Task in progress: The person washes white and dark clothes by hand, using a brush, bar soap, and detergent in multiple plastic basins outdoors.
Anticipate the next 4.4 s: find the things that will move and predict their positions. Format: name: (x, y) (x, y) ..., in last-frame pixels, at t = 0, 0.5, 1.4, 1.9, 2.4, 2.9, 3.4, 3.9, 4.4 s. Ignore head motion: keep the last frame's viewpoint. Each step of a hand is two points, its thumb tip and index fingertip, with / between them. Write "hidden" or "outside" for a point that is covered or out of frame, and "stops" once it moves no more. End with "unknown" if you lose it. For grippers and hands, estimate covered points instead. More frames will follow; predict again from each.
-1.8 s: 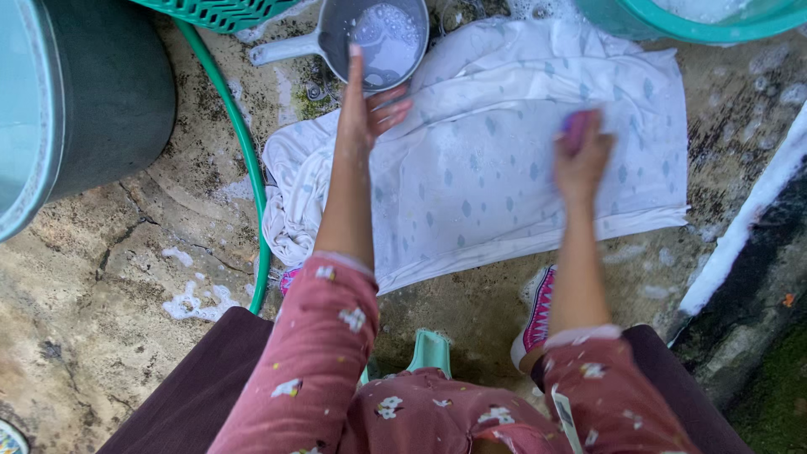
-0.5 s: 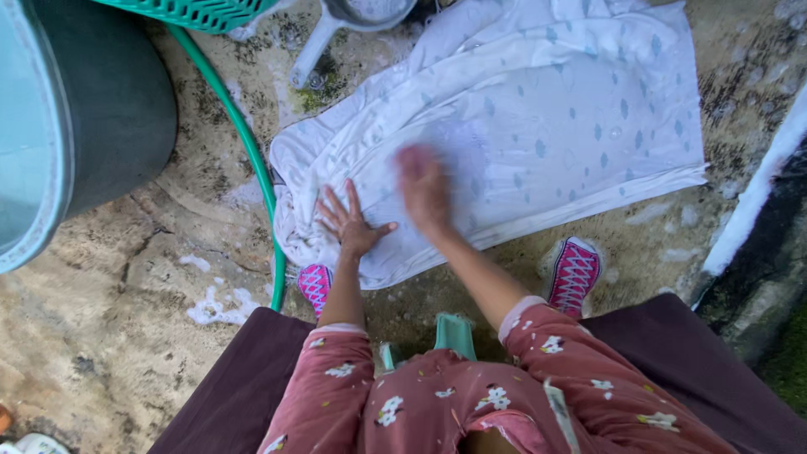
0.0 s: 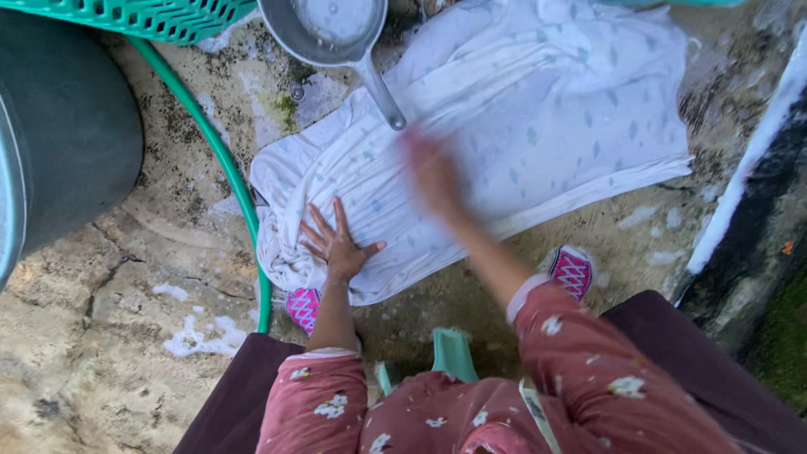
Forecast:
white patterned garment: (479, 151) (472, 143) (475, 150) (479, 143) (478, 142) (477, 142) (474, 140) (482, 141) (485, 135)
pink and purple scrub brush: (420, 149) (427, 137) (646, 129) (684, 116) (680, 68) (591, 21) (509, 68) (446, 172) (453, 236)
right hand: (426, 145)/(433, 124) (444, 140)/(451, 115) (608, 119)/(623, 100) (584, 113)/(595, 90) (639, 65)/(660, 72) (592, 19)/(605, 1) (493, 82)/(492, 72) (453, 174)/(450, 159) (462, 225)/(453, 224)

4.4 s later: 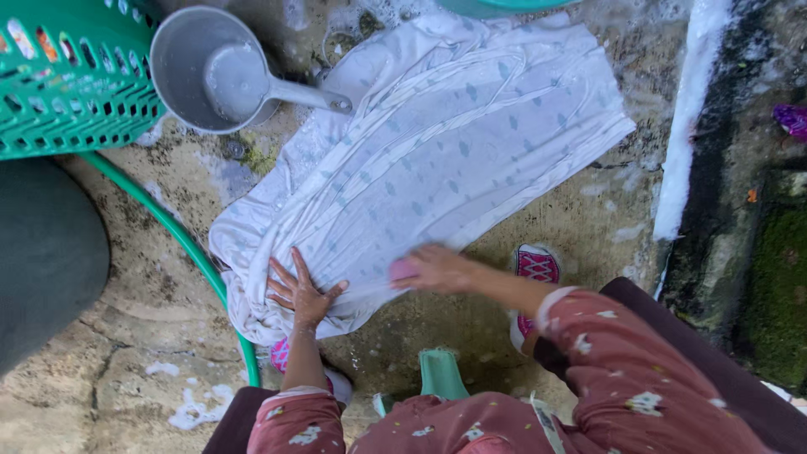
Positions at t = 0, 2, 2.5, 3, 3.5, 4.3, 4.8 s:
white patterned garment: (422, 170) (436, 278) (420, 229) (420, 228) (417, 229) (404, 228) (407, 214)
pink and purple scrub brush: (407, 270) (520, 115) (540, 109) (557, 105) (513, 80) (450, 136) (520, 71)
left hand: (348, 287)/(292, 251) (304, 273)/(266, 251) (340, 294)/(283, 255) (343, 298)/(285, 259) (345, 299)/(289, 258) (247, 243)/(255, 244) (290, 267)/(278, 266)
right hand: (413, 259)/(406, 258) (473, 99)/(480, 73) (520, 102)/(528, 80) (537, 119)/(524, 99) (499, 99)/(508, 74) (431, 137)/(456, 106) (494, 74)/(509, 52)

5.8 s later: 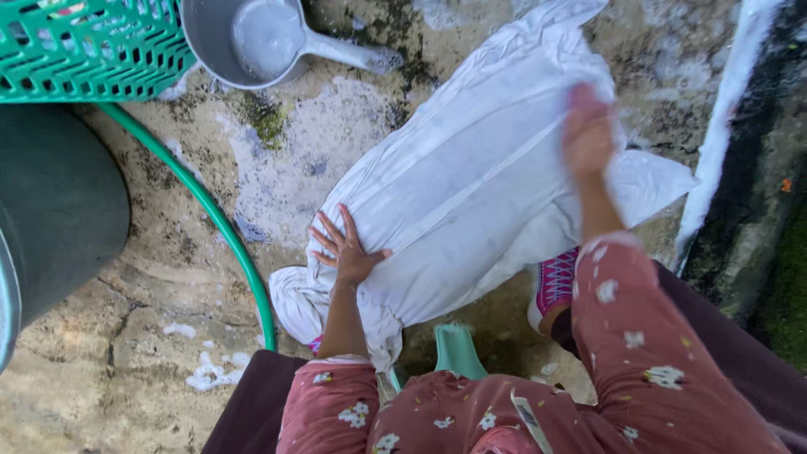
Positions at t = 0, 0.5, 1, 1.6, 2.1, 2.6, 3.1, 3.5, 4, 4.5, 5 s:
white patterned garment: (473, 189) (487, 200) (445, 149) (428, 157) (423, 168) (397, 177) stops
pink and purple scrub brush: (584, 105) (583, 133) (588, 93) (588, 140) stops
gray plastic water dipper: (245, 35) (245, 35) (245, 35) (245, 35) (402, 79) (577, 52) (676, 82) (641, 69) (595, 69) (575, 93) (582, 111)
left hand: (395, 256)/(341, 208) (344, 279)/(346, 256) (362, 217)/(318, 177) (390, 256)/(349, 198) (393, 245)/(349, 190) (568, 92)/(593, 101) (606, 145)/(621, 160) (581, 128)/(594, 144) (556, 121)/(558, 127) (556, 145)/(560, 146) (562, 160)/(562, 162)
right hand: (544, 130)/(550, 111) (570, 143)/(593, 124) (559, 102)/(614, 71) (344, 45)/(378, 21) (414, 122)/(429, 147) (691, 47)/(680, 48) outside outside outside outside outside

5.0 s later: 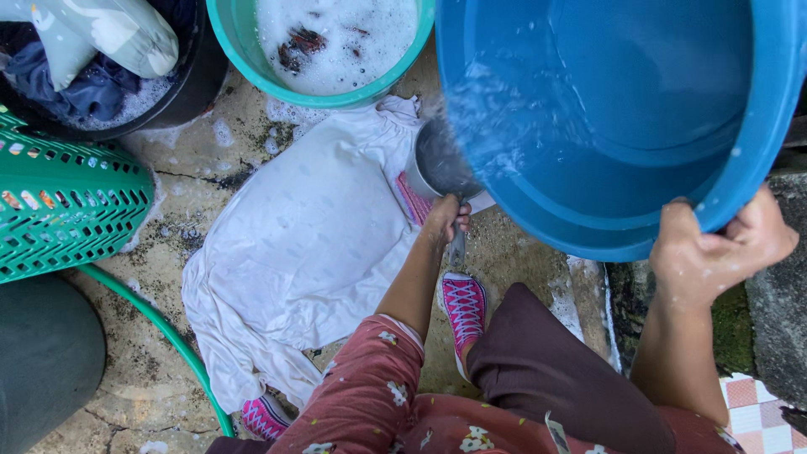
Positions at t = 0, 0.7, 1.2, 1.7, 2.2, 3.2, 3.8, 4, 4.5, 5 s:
gray plastic water dipper: (444, 159) (476, 168) (475, 156) (475, 163) (532, 198) (532, 198) (532, 198) (532, 198) (475, 166) (471, 166)
blue plastic basin: (624, 101) (663, 55) outside stops
pink and purple detergent packet: (727, 83) (727, 83) (727, 83) (778, 69) (600, 103) (496, 158) (508, 151) (463, 149) (588, 121) (683, 100)
left hand: (460, 197)/(461, 199) (465, 205)/(467, 213) (461, 198)/(463, 215) (459, 198)/(456, 213) (454, 159)/(452, 147) (437, 198)/(419, 171) (445, 197)/(431, 172) (420, 191)/(403, 171) (454, 217)/(447, 209) (465, 200)/(468, 215)
right hand: (696, 201)/(704, 225) (790, 120)/(798, 128) outside (734, 81)/(736, 113) (580, 123)/(573, 142) (518, 162)/(513, 146) (546, 149)/(543, 135) (524, 146)/(524, 140) unknown

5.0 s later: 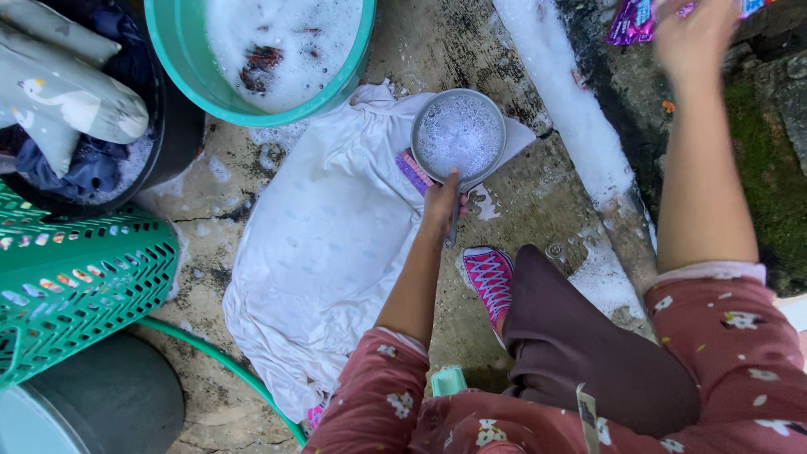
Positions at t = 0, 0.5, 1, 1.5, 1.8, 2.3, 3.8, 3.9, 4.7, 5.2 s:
white patterned garment: (334, 246) (334, 246) (334, 246) (334, 246) (334, 246) (327, 231) (362, 217) (356, 221) (375, 211) (343, 231)
pink and purple scrub brush: (414, 172) (414, 172) (404, 170) (394, 171) (395, 174) (343, 191) (477, 104) (409, 148) (506, 149) (554, 48)
gray plastic water dipper: (458, 136) (376, 164) (238, 210) (240, 187) (260, 182) stops
pink and purple detergent packet: (656, 18) (611, 73) stops
left hand: (456, 170)/(463, 185) (372, 212)/(382, 230) (225, 246)/(231, 260) (208, 210)/(204, 211) (241, 174)/(250, 171) (329, 268)/(304, 245) (342, 319)/(293, 298) (344, 319)/(295, 299) (360, 336)/(345, 333) (301, 360)/(302, 353)
right hand: (657, 32)/(656, 10) (454, 158)/(456, 147) (404, 188)/(399, 156) (401, 182)/(392, 156) (403, 184)/(393, 158) (347, 199)/(353, 176) (474, 107)/(490, 84) (412, 150)/(421, 129) (502, 140)/(515, 154) (590, 16)/(571, 25)

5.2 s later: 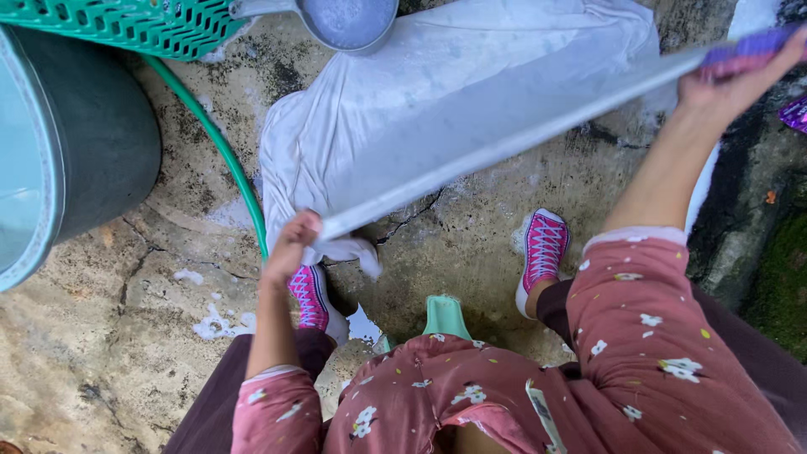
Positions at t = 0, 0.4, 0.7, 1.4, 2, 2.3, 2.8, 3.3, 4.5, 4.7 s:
white patterned garment: (448, 120) (429, 118) (423, 121) (436, 111) (430, 126) (434, 127) (430, 127) (444, 127) (457, 113) (452, 114)
pink and purple scrub brush: (750, 53) (584, 117) (539, 73) (541, 81) (391, 200) (631, 92) (596, 111) (584, 49) (581, 31) (586, 29)
left hand: (315, 233)/(321, 226) (285, 234)/(278, 239) (375, 202)/(368, 161) outside (385, 223)/(339, 173) (381, 220)/(333, 174) (380, 224)/(332, 176) (379, 225)/(334, 177) (354, 138)/(328, 123) (363, 187)/(368, 176)
right hand: (801, 42)/(766, 41) (567, 118)/(599, 118) (527, 88)/(547, 62) (518, 96)/(533, 64) (394, 207)/(389, 196) (607, 90)/(626, 85) (581, 115)/(595, 121) (529, 69)/(535, 42) (562, 50)/(578, 9) (570, 42)/(589, 1)

